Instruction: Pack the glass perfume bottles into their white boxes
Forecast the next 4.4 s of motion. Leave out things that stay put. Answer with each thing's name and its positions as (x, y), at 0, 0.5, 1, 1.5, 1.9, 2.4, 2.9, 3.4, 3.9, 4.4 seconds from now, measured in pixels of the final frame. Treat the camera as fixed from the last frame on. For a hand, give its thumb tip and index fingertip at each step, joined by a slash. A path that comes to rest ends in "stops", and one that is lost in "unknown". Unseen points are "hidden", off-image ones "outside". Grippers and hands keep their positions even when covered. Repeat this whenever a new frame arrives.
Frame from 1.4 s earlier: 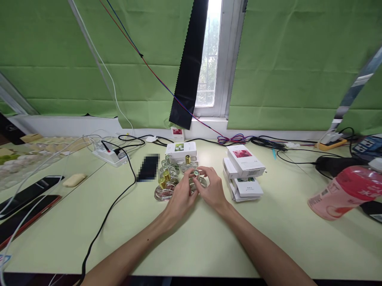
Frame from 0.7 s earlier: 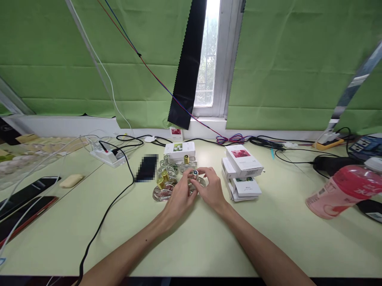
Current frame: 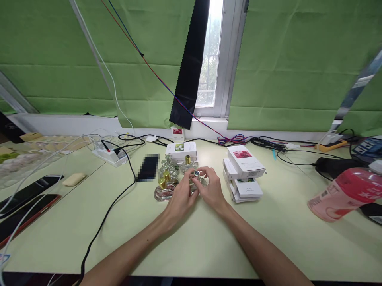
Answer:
clear glass perfume bottle with silver top: (198, 184) (199, 182) (198, 182) (198, 180) (197, 179) (196, 177) (194, 176) (190, 175) stops
small silver bottle cap: (196, 173) (197, 173) (197, 172) (198, 169) (197, 169) (196, 167) (194, 166) (190, 165) stops
left hand: (197, 188)/(197, 170) (196, 189)/(196, 171) (198, 188)/(196, 171) (197, 186)/(195, 171) (204, 198)/(209, 197) (206, 203)/(210, 204) (207, 203)/(212, 205) (205, 200)/(210, 201) (159, 158)/(161, 158) (158, 163)/(165, 164)
right hand: (195, 178)/(196, 173) (196, 178)/(197, 174) (196, 180)/(196, 175) (197, 177)/(197, 176) (196, 178)/(198, 172) (198, 181)/(199, 170) (198, 180)/(199, 171) (197, 179)/(198, 170) (193, 182)/(196, 164) (192, 180)/(193, 163)

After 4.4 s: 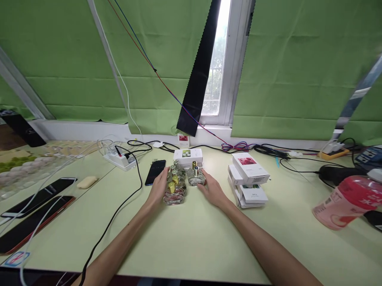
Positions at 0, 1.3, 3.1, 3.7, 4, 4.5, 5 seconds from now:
clear glass perfume bottle with silver top: (196, 180) (204, 178) (210, 179) (211, 178) (214, 178) stops
small silver bottle cap: (196, 170) (204, 170) (210, 171) (210, 171) hidden hidden hidden
pinkish glass perfume bottle with gold cap: (174, 195) (187, 195) (199, 194) (200, 194) stops
clear glass perfume bottle with gold cap: (195, 169) (203, 170) (211, 171) (212, 170) stops
bunch of greenish glass perfume bottles: (177, 175) (188, 174) (197, 173) (200, 173) stops
left hand: (168, 167)/(173, 168) (182, 170)/(184, 167) unknown
right hand: (199, 184)/(200, 168) (203, 181)/(207, 171) (209, 177)/(212, 177) (212, 177)/(213, 174) (215, 175)/(215, 172) (215, 175)/(216, 171) (215, 174)/(217, 169)

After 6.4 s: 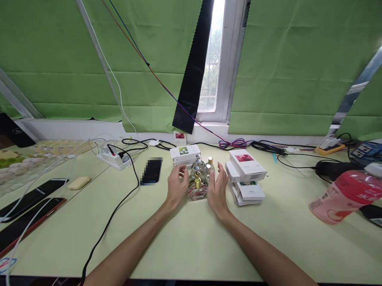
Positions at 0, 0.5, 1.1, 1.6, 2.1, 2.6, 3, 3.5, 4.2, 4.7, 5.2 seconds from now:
left hand: (189, 170)/(189, 168) (191, 173)/(192, 169) (186, 172)/(189, 170) (187, 174)/(190, 172) (188, 173)/(190, 172) (179, 167)/(172, 159) (178, 164)/(172, 154) (179, 164)/(174, 155) (179, 163)/(175, 153) (180, 163)/(175, 152) (180, 163)/(172, 149)
right hand: (213, 172)/(216, 163) (199, 181)/(203, 163) (190, 195)/(196, 165) (191, 193)/(197, 165) (193, 189)/(198, 164) (191, 190)/(201, 163) (198, 180)/(204, 163) (202, 178)/(204, 166) (203, 178)/(204, 167) stops

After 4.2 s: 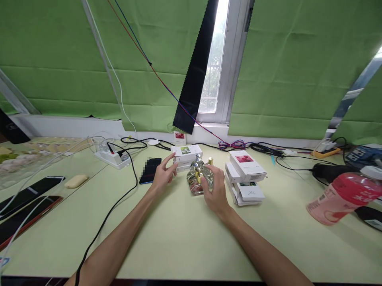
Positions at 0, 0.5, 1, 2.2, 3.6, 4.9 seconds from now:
white perfume box with green picture: (187, 152) (187, 151) (187, 150) (183, 163) (180, 180) (186, 183)
left hand: (180, 163)/(175, 153) (180, 162)/(176, 151) (181, 162)/(173, 149) (174, 162)/(174, 146) (166, 157)/(161, 168) (184, 172)/(185, 170)
right hand: (204, 177)/(205, 166) (204, 177)/(205, 168) (204, 177)/(205, 169) (207, 177)/(206, 169) (203, 178)/(201, 173) (199, 181)/(199, 175)

